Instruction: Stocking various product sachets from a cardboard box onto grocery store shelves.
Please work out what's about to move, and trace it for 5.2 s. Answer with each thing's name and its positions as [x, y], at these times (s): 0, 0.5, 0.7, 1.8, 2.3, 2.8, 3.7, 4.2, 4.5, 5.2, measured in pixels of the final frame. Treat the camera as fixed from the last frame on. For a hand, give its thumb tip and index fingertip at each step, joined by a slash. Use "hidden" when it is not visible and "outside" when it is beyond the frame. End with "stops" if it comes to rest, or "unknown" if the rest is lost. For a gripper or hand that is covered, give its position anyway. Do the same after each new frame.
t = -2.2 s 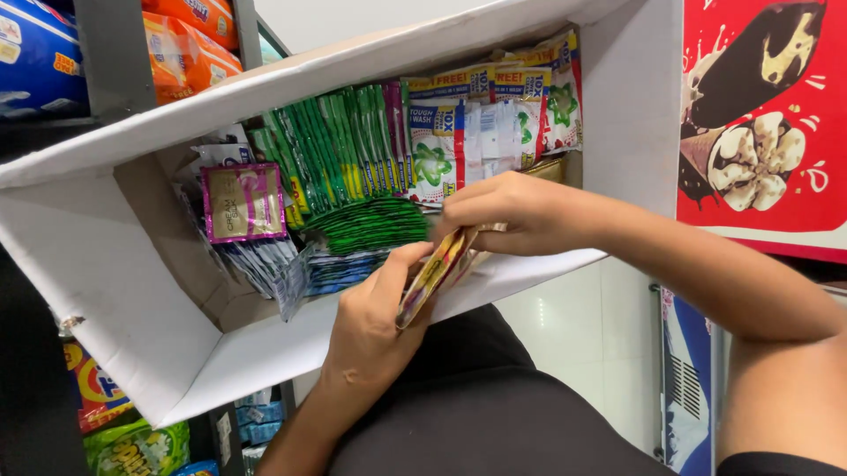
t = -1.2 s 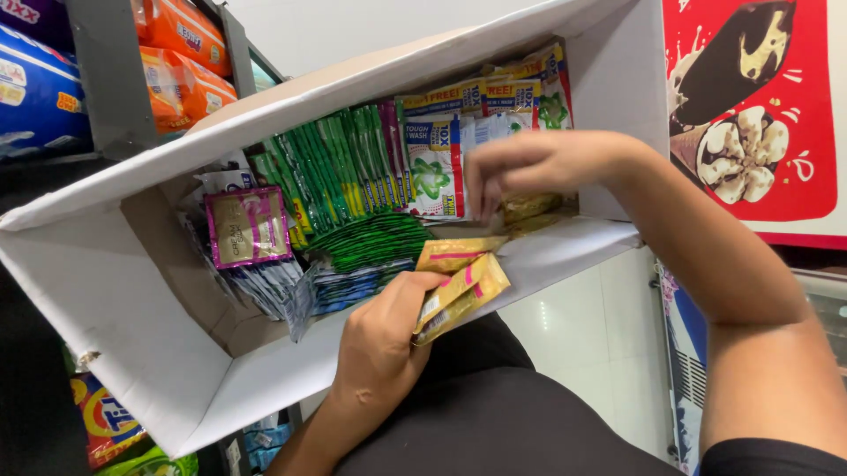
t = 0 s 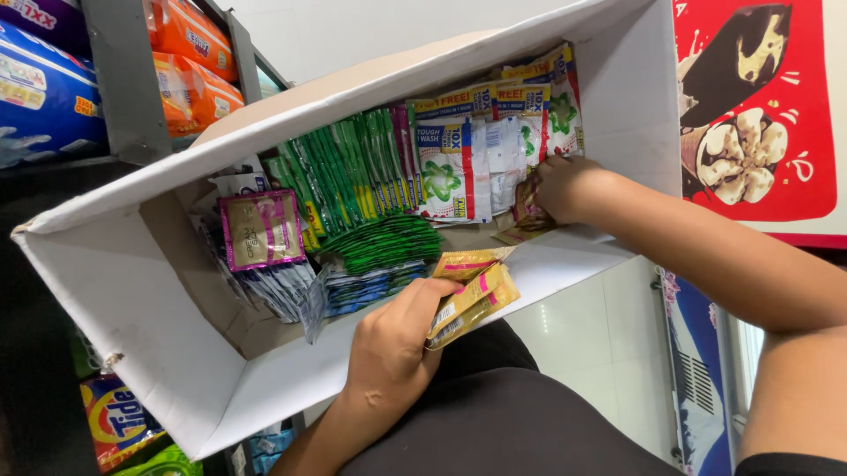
white cardboard box: [368, 227] [368, 227] [368, 227] [368, 227] [368, 227] [365, 291] [399, 239] [414, 229] [398, 263] [363, 330]
bunch of gold and pink sachets: [472, 292] [474, 292] [470, 292] [278, 399] outside outside [172, 427] [276, 390] [302, 378] [254, 403]
left hand: [447, 325]/[455, 288] [447, 329]/[457, 292] [442, 328]/[454, 290] outside/[246, 407] outside outside [190, 465]/[154, 439] [276, 429]/[252, 400] [297, 415]/[278, 383] [256, 439]/[234, 405]
right hand: [558, 208]/[554, 202] [553, 228]/[519, 223] [546, 206]/[530, 205] [340, 390]/[312, 341] outside [264, 452]/[253, 434] [370, 383]/[381, 370] [448, 372]/[450, 366] [402, 417]/[407, 419] [348, 464]/outside

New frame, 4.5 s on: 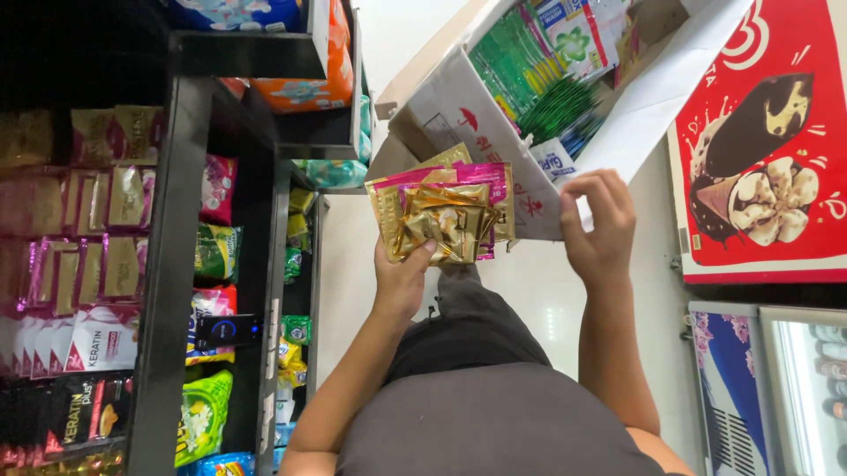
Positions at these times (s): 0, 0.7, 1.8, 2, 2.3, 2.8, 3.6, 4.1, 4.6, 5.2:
white cardboard box: [556, 99] [530, 124] [244, 4] stops
bunch of gold and pink sachets: [442, 209] [389, 234] [231, 328] [206, 348] [197, 353] [176, 303] [163, 283] [175, 285] stops
gold and pink Pantene sachet: hidden hidden [159, 261] [133, 283] [43, 304] [38, 86] [94, 116] [53, 99] [81, 130] [106, 137]
small stack of gold and pink sachets: [116, 135] [116, 135] [116, 135] [116, 135] [116, 135] [116, 135] [116, 135] [116, 135] [116, 135] [141, 130]
left hand: [430, 243]/[416, 215] [384, 266]/[368, 236] [241, 367]/[204, 354] [217, 388]/[181, 371] [208, 389]/[168, 369] [195, 335]/[152, 326] [180, 310]/[145, 303] [190, 310]/[155, 304] [192, 302]/[159, 295] [191, 303]/[160, 294]
right hand: [565, 195]/[570, 196] [521, 219]/[530, 198] [205, 234]/[191, 226] [193, 264]/[187, 240] [126, 295]/[121, 270] [95, 90]/[84, 76] [112, 116]/[89, 110] [74, 86]/[51, 84] [155, 149]/[119, 146] [146, 136]/[112, 127]

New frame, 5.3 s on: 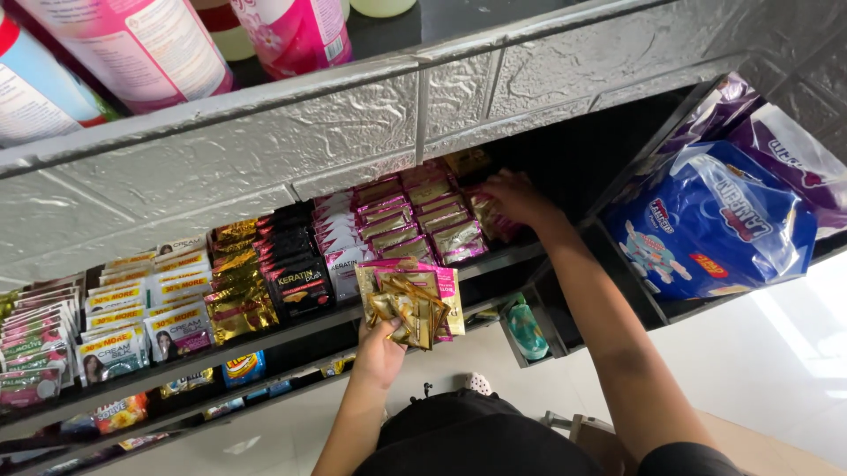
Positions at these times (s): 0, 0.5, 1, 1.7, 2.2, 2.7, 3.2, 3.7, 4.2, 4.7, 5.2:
bunch of gold and pink sachets: [409, 301] [415, 291] [406, 281] [405, 281] [414, 267] [416, 257] [418, 254] [417, 256] [419, 246] stops
gold and pink Pantene sachet: [490, 209] [524, 201] [516, 197] hidden hidden hidden hidden hidden hidden hidden hidden
small stack of gold and pink sachets: [499, 221] [530, 211] [545, 202] stops
gold foil sachet: hidden hidden [412, 276] [475, 163] [463, 161] [479, 166] stops
gold foil sachet: hidden hidden hidden [415, 286] [419, 273] [432, 265] [447, 238] [487, 180] [480, 182] [494, 187] [494, 187]
gold foil sachet: hidden hidden hidden hidden hidden hidden hidden [432, 265] [433, 257] [455, 242] [483, 211]
left hand: [395, 321]/[393, 294] [402, 308]/[398, 280] [412, 299]/[399, 274] [395, 285]/[391, 267] [404, 268]/[398, 251] [417, 261]/[409, 245] [420, 260]/[408, 244] [416, 259]/[400, 242] [424, 252]/[407, 235] [413, 257]/[400, 243] [410, 248]/[400, 235]
right hand: [496, 205]/[481, 193] [538, 200]/[520, 181] [414, 286]/[415, 247] [490, 167]/[495, 149] [462, 183]/[463, 173] [439, 252]/[437, 216] [460, 199]/[464, 201] [503, 173]/[502, 153] [483, 169]/[501, 147] [466, 229]/[463, 206] [497, 197]/[496, 188]

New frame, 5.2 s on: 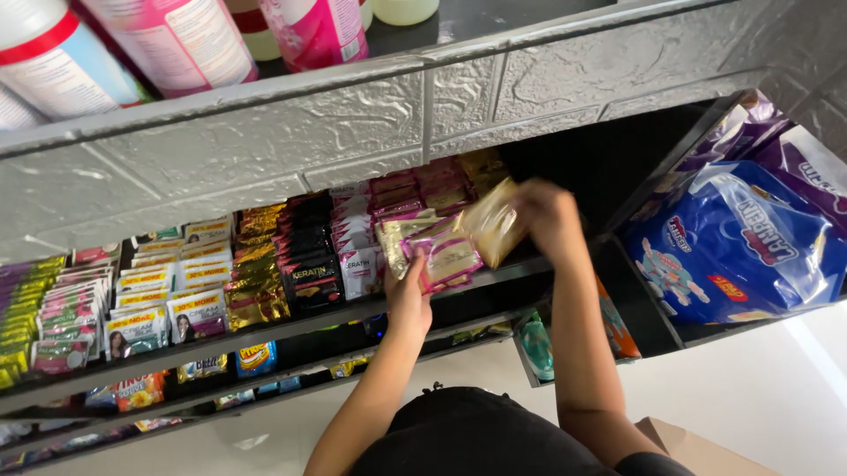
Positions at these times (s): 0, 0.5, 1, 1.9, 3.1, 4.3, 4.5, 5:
bunch of gold and pink sachets: [429, 253] [436, 255] [439, 258] [433, 257] [439, 261] [433, 254] [428, 258] [406, 279]
gold foil sachet: [494, 222] [513, 219] stops
pink-edged gold sachet: [446, 254] [451, 256] [455, 261] [448, 263] [454, 266] [467, 253] [469, 252] [510, 236]
left hand: [419, 254]/[410, 242] [424, 255]/[418, 248] [428, 257]/[418, 247] [423, 259]/[413, 246] [427, 262]/[417, 249] [428, 258]/[412, 245] [428, 258]/[417, 245] [407, 280]/[389, 264]
right hand: [508, 209]/[508, 200] [535, 207]/[541, 197] [550, 217]/[540, 197] [538, 182]/[533, 196] [536, 189]/[534, 195] [482, 247]/[480, 229] [483, 242]/[493, 231] [521, 248]/[520, 228]

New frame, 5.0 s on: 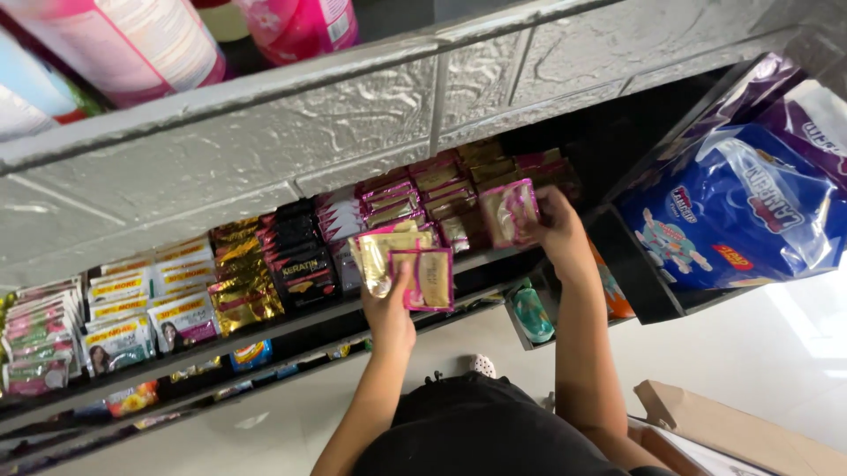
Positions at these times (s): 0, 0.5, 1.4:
bunch of gold and pink sachets: [404, 266] [375, 282] [345, 299]
pink-edged gold sachet: [510, 213] [470, 216] [437, 247]
left hand: [405, 267]/[384, 251] [376, 281]/[356, 265] [345, 299]/[329, 288]
right hand: [521, 225]/[520, 204] [487, 215]/[477, 203] [423, 256]/[422, 239]

